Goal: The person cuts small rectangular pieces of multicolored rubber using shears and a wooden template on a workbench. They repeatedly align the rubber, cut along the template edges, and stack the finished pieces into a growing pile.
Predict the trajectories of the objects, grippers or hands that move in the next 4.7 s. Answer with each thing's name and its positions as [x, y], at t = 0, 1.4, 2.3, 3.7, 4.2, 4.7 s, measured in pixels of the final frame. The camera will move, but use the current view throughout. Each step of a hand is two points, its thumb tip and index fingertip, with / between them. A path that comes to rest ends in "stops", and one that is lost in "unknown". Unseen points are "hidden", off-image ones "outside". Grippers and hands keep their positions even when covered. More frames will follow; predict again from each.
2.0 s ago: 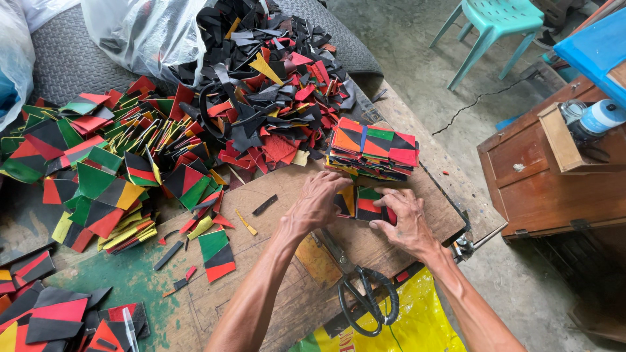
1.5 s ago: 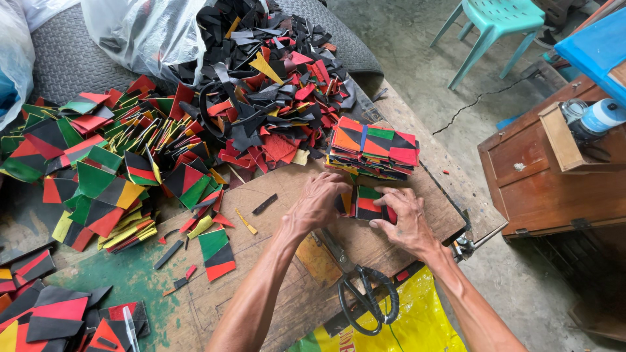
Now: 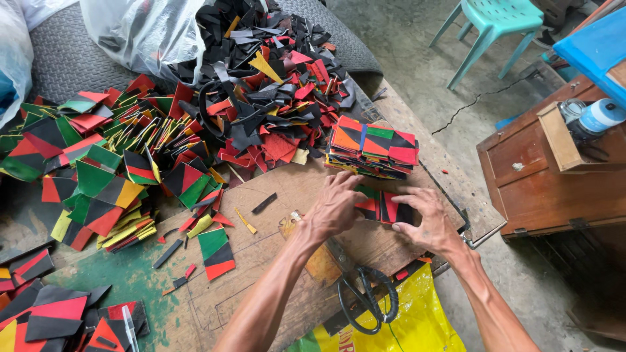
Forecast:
short stack of multicolored rubber pieces: [379, 206] [377, 208] [372, 205] [359, 203] [322, 234] [322, 234]
left hand: [358, 219]/[366, 200] [356, 219]/[367, 200] [355, 218]/[365, 198] [335, 213]/[341, 198] [299, 232]/[289, 219] outside
right hand: [396, 227]/[395, 198] [385, 226]/[381, 201] [379, 216]/[380, 194] [359, 228]/[352, 203] [389, 210]/[393, 191] [254, 305]/[244, 300]

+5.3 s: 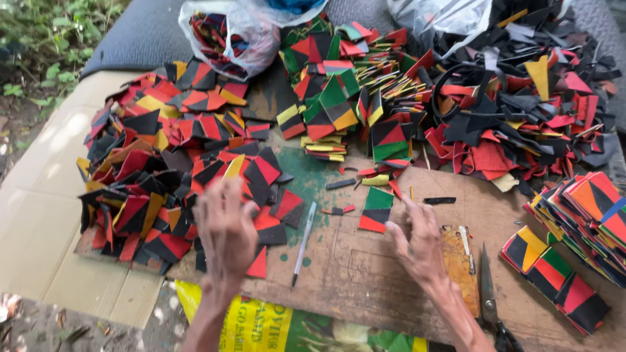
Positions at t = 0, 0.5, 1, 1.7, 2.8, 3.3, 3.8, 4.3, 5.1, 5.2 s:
green, black and orange rubber piece: [376, 210] [388, 261] [382, 268] [391, 262] stops
black rubber piece with red wedge: hidden hidden hidden hidden [265, 161] [331, 218] [360, 249] [363, 252] stops
left hand: [254, 207]/[242, 184] [313, 233]/[313, 220] [312, 232]/[313, 221] [312, 231]/[311, 223] [268, 172]/[252, 154] [316, 218]/[316, 211] [348, 250]/[343, 243] [352, 250]/[348, 247] [358, 249]/[352, 225] [358, 252]/[352, 227]
right hand: [389, 224]/[404, 197] [413, 245]/[415, 233] [384, 296]/[394, 240] [398, 295]/[395, 243] [405, 278]/[409, 237] [409, 273]/[410, 236] [395, 274]/[394, 258] [395, 276]/[384, 259] [393, 274]/[390, 257] [402, 278]/[399, 260]

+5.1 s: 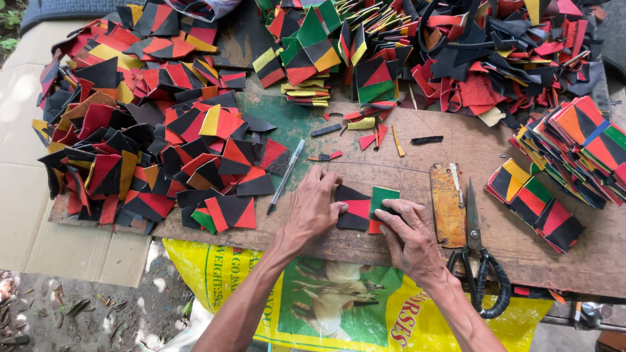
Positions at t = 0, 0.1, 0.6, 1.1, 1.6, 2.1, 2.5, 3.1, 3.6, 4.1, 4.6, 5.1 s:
black rubber piece with red wedge: [352, 208] [353, 210] [337, 203] [325, 198] [337, 202] [347, 211] [348, 211] [350, 211] [349, 209] [339, 211] [300, 206] [283, 201]
black-handled shears: [475, 249] [475, 249] [476, 252] [441, 285] [375, 294] [375, 287] [374, 283] [379, 278] [378, 275] [371, 278] [339, 257] [324, 251]
left hand: [345, 207]/[338, 182] [346, 209]/[338, 184] [328, 198]/[322, 177] [331, 207]/[326, 187] [347, 211]/[343, 190] [358, 223]/[355, 197] [358, 222]/[355, 196] [361, 221]/[358, 195] [360, 221]/[357, 196] [351, 223]/[346, 197] [315, 215]/[306, 188] [298, 208]/[287, 181]
right hand: [382, 229]/[378, 212] [391, 232]/[388, 214] [473, 291]/[500, 269] [416, 310]/[427, 303] [360, 328]/[365, 305] [357, 305]/[366, 287] [357, 301]/[369, 296] [370, 294]/[371, 296] [375, 290]/[374, 302] [364, 289]/[368, 299] [334, 266]/[340, 272] [322, 262]/[325, 268]

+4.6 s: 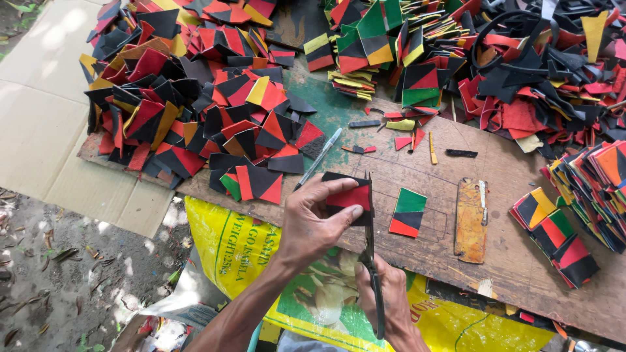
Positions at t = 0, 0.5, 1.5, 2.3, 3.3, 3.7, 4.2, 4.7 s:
black rubber piece with red wedge: [347, 198] [330, 190] [381, 212] [384, 210] [385, 210] [388, 211] [385, 210] [384, 206]
black-handled shears: [372, 256] [354, 247] [494, 243] [501, 245] stops
left hand: [361, 210]/[356, 182] [343, 200]/[338, 171] [375, 214]/[375, 191] [368, 227]/[381, 194] [366, 226]/[386, 203] [371, 226]/[391, 203] [370, 226]/[374, 194] [374, 226]/[380, 205]
right hand: [359, 264]/[362, 272] [346, 259]/[347, 266] [480, 265]/[495, 248] [405, 244]/[409, 212] [408, 243]/[413, 213] [408, 243]/[410, 212] [434, 259]/[437, 236] [424, 229]/[422, 204]

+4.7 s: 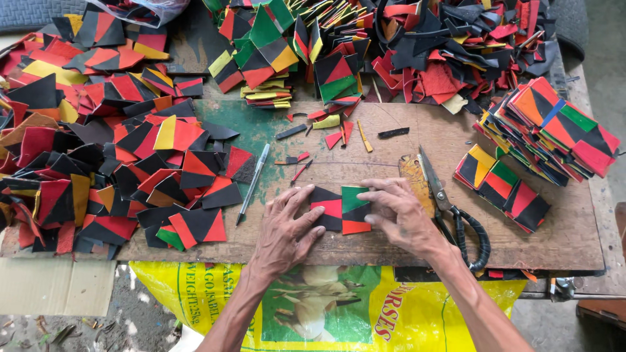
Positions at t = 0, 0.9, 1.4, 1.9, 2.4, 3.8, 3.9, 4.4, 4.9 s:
green, black and orange rubber piece: [356, 210] [356, 211] [357, 210] [356, 210] [375, 204] [356, 215] [356, 215] [356, 226] [356, 226]
left hand: [322, 232]/[323, 209] [322, 233]/[323, 209] [322, 233]/[324, 209] [323, 232]/[324, 209] [322, 233]/[323, 212] [322, 231]/[322, 208] [321, 231]/[323, 209] [321, 232]/[317, 204] [278, 238]/[274, 231]
right hand: [372, 219]/[363, 196] [372, 238]/[375, 218] [363, 236]/[365, 218] [363, 211]/[375, 192] [397, 253]/[402, 234] [362, 242]/[366, 216] [354, 245]/[355, 217] [385, 230]/[382, 214] [380, 209]/[377, 198]

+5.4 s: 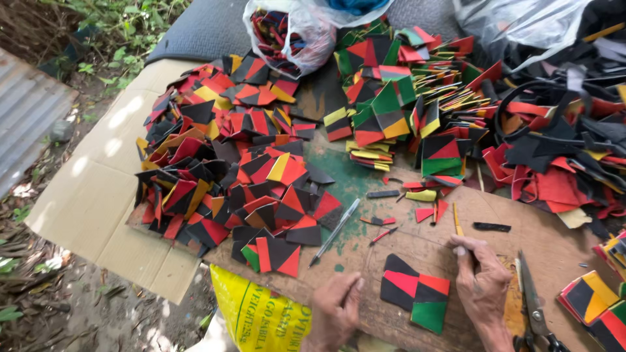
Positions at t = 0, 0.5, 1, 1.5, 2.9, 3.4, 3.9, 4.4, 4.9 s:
green, black and orange rubber piece: [430, 303] [430, 303] [430, 303] [430, 303] [442, 296] [442, 294] [442, 295] [441, 294] [435, 296]
gray-black rubber piece with red wedge: [327, 208] [328, 207] [393, 220] [436, 271] [475, 306] [474, 305] [474, 306] stops
left hand: [356, 283]/[354, 276] [319, 203]/[332, 191] [387, 245]/[380, 251] [408, 270]/[407, 252] [431, 315]/[441, 293] [431, 312]/[440, 291] [431, 312]/[441, 292] [431, 307]/[443, 291] [407, 259]/[419, 242]
right hand: [461, 250]/[457, 240] [459, 243]/[456, 232] [435, 258]/[422, 234] [459, 265]/[442, 251] [472, 329]/[482, 299] [513, 329]/[501, 309] [481, 327]/[488, 303] [468, 333]/[473, 301] [467, 335]/[473, 304]

